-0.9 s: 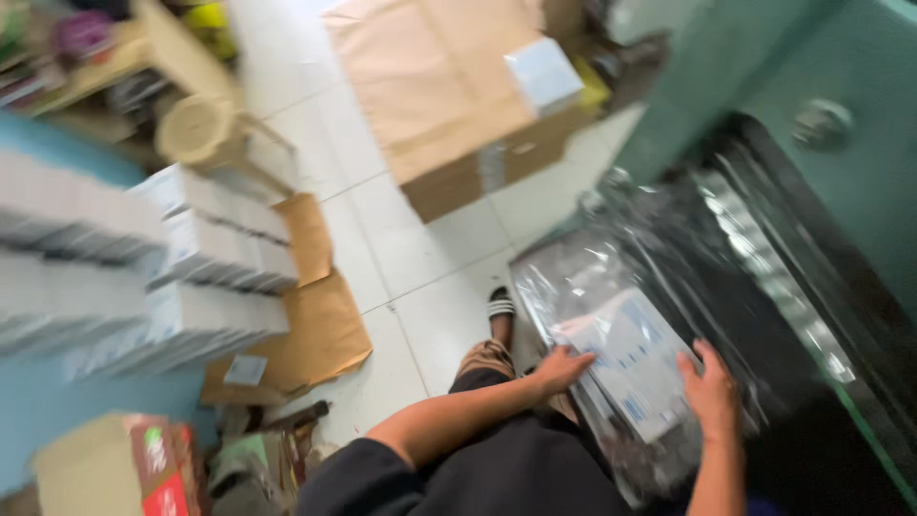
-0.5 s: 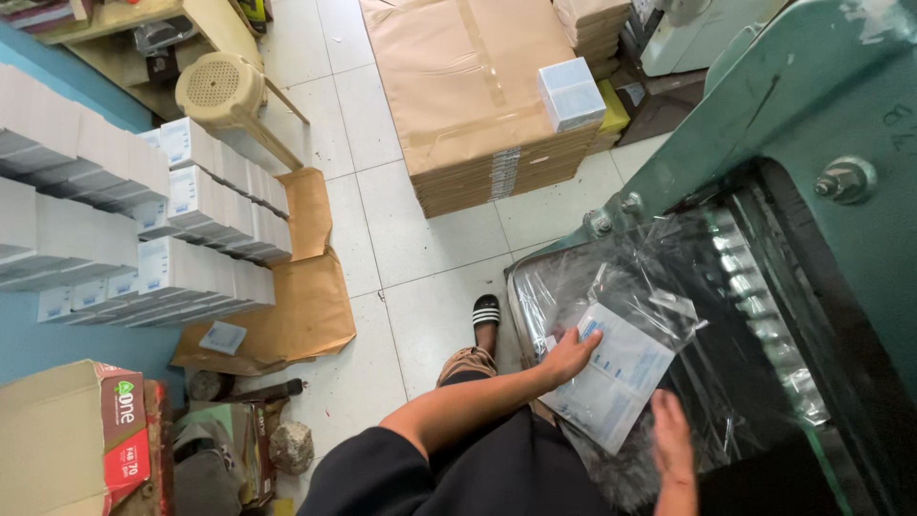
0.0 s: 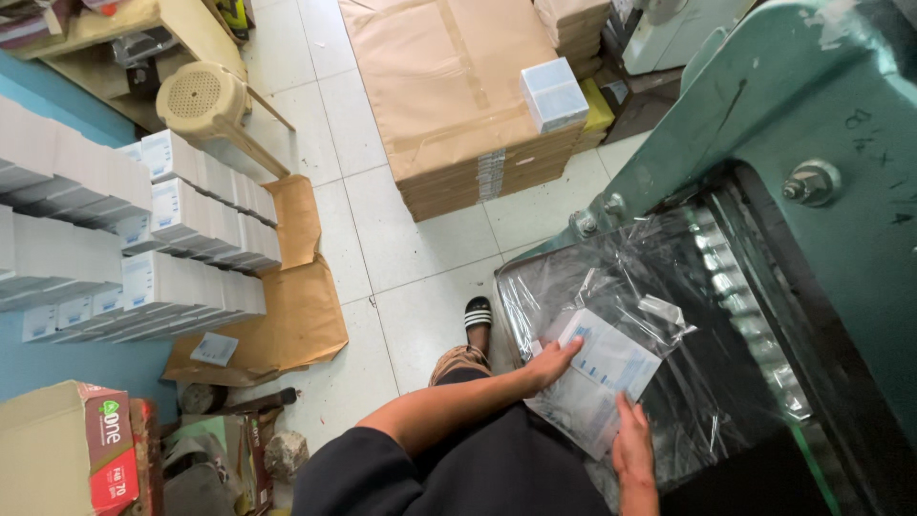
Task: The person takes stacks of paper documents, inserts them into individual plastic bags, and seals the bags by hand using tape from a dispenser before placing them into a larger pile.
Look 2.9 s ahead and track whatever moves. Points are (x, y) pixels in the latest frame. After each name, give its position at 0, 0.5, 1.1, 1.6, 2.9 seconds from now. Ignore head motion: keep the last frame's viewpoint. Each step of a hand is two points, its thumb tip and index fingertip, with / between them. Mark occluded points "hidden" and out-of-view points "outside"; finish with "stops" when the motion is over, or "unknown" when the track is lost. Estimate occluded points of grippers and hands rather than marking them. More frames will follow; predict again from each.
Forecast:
stack of printed papers in a clear plastic bag: (595, 380) (590, 378) (584, 382) (592, 384) (595, 405)
left hand: (577, 331)/(578, 355) (600, 298)/(572, 298) (599, 284)/(586, 281) (630, 317)/(606, 331) (634, 351)/(638, 331)
right hand: (627, 393)/(617, 397) (611, 363)/(640, 342) (601, 336)/(612, 327) (611, 321)/(619, 321) (647, 345)/(643, 346)

